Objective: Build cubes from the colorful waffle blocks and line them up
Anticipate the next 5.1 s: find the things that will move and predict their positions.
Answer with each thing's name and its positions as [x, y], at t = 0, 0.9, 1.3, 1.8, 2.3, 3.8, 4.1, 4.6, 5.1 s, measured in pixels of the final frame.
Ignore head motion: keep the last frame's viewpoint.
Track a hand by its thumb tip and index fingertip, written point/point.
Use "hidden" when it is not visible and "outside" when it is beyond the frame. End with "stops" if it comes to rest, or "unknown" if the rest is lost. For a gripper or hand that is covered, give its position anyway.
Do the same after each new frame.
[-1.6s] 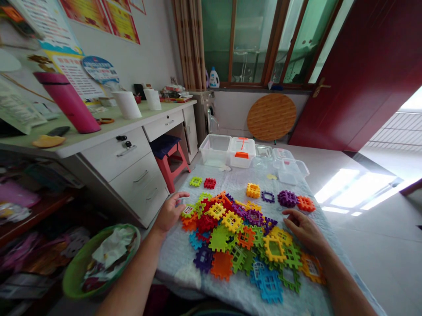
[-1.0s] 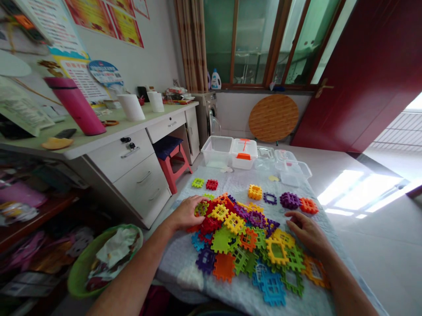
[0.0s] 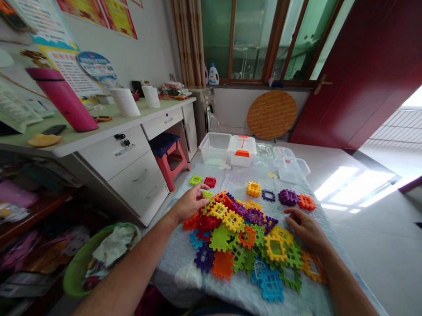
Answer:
lime green waffle block: [207, 195] [203, 195] [198, 195] [198, 195] [198, 195] hidden [200, 196] [196, 180] [197, 180]
lime green window waffle block: [189, 211] [189, 211] [189, 211] [189, 211] [187, 211] hidden [198, 195] [195, 178] [197, 178]
left hand: [211, 200]/[210, 192] [200, 202]/[210, 192] [193, 199]/[200, 190] [195, 189]/[199, 188] [181, 220]/[192, 205] unknown

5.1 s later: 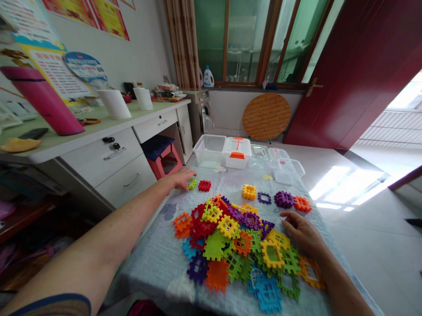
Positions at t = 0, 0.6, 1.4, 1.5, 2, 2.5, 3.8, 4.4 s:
orange waffle block: [183, 226] [183, 226] [183, 222] [184, 223] [184, 219] [191, 214] [239, 226] [247, 223]
left hand: [186, 189]/[195, 179] [185, 189]/[196, 179] [183, 235]/[189, 216] [183, 234]/[189, 216] [182, 229]/[183, 226] [186, 225]/[185, 220] [205, 199]/[207, 202] [206, 200]/[206, 204]
right hand: [283, 221]/[280, 218] [282, 221]/[279, 219] [282, 222]/[280, 218] [283, 222]/[280, 219] [283, 222]/[280, 219] [284, 222]/[279, 218] [239, 239]/[236, 228] [251, 226]/[248, 223]

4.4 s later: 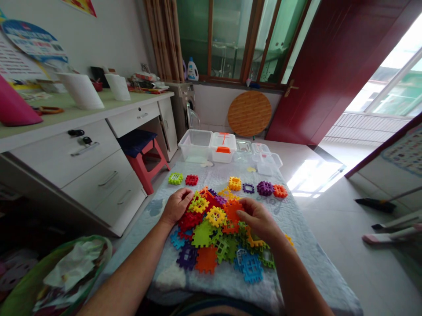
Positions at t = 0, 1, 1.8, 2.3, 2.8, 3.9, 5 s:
orange waffle block: [233, 211] [258, 215] hidden hidden [255, 212] [256, 210] [276, 211]
orange frame waffle block: [231, 217] [231, 217] [243, 208] [262, 209] [258, 210] [258, 209] [278, 209]
right hand: [237, 212]/[234, 210] [258, 221]/[252, 212] [244, 211]/[241, 216] [267, 203]/[264, 202] [263, 209]/[261, 209] [253, 214]/[254, 199] [277, 215]/[275, 207]

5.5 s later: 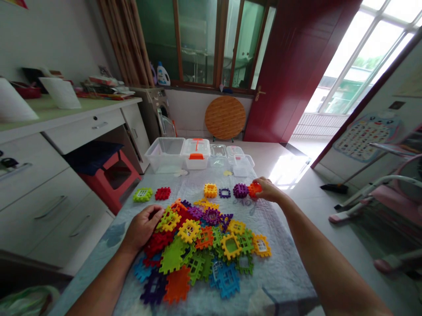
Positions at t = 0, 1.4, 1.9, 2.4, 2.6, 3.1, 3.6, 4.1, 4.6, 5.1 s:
purple square waffle block: [211, 216] [211, 216] [215, 215] [221, 211] [217, 214] [218, 214] [226, 219] [228, 216] [244, 212] [244, 213]
right hand: [255, 196]/[252, 186] [222, 220]/[219, 208] [216, 220]/[212, 213] [223, 214]/[224, 214] [222, 219]/[224, 218] [217, 222]/[215, 210] [232, 225]/[224, 209] [230, 225]/[225, 209] [246, 221]/[241, 206] [245, 222]/[240, 208]

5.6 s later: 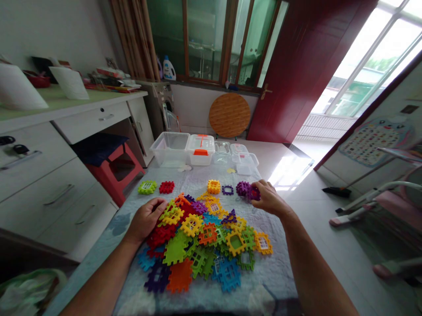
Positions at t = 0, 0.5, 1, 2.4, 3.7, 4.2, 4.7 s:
purple square waffle block: [253, 193] [245, 184] stops
right hand: [253, 202]/[250, 191] [249, 191]/[244, 182] [254, 190]/[253, 184] [248, 206]/[246, 208] [246, 209]/[245, 210] [234, 217]/[232, 213] [230, 208]/[228, 200]

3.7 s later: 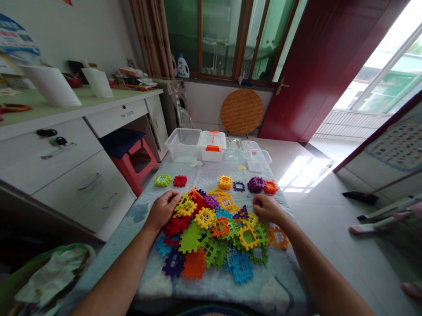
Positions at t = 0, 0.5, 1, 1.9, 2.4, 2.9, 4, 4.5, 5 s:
dark purple triangular waffle block: [241, 213] [244, 209] [237, 206] [230, 194] [230, 194] [228, 198] [231, 205] stops
yellow waffle block: hidden hidden hidden [251, 199] [246, 206] hidden [241, 211] stops
right hand: [257, 207]/[256, 208] [244, 213]/[243, 210] [241, 204]/[239, 196] [251, 199]/[254, 201] [242, 209]/[237, 205] [230, 206]/[229, 205] [242, 208]/[236, 198] [239, 210]/[237, 206] [238, 204]/[238, 206]

